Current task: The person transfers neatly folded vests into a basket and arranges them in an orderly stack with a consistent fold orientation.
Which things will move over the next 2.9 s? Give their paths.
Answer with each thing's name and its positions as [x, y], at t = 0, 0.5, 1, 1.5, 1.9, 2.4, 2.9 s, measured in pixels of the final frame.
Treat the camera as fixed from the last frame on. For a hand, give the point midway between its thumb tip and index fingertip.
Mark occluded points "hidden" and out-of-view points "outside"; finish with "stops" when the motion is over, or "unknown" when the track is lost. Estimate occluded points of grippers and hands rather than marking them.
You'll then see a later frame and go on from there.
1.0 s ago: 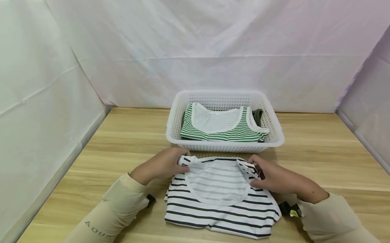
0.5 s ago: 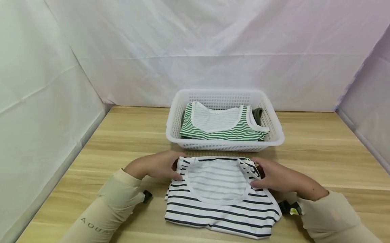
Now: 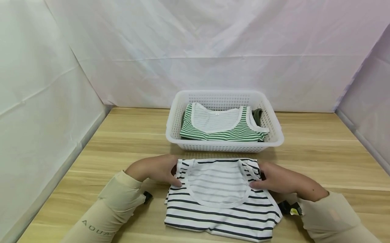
black and white striped vest: [221, 200] [220, 197] [220, 200] [221, 201] [221, 202] [222, 193] [220, 173]
left hand: [180, 182] [183, 180] [181, 187] [186, 185] [190, 184] [188, 178] [183, 160]
right hand: [249, 183] [245, 174] [247, 188] [251, 193] [255, 197] [255, 180] [261, 167]

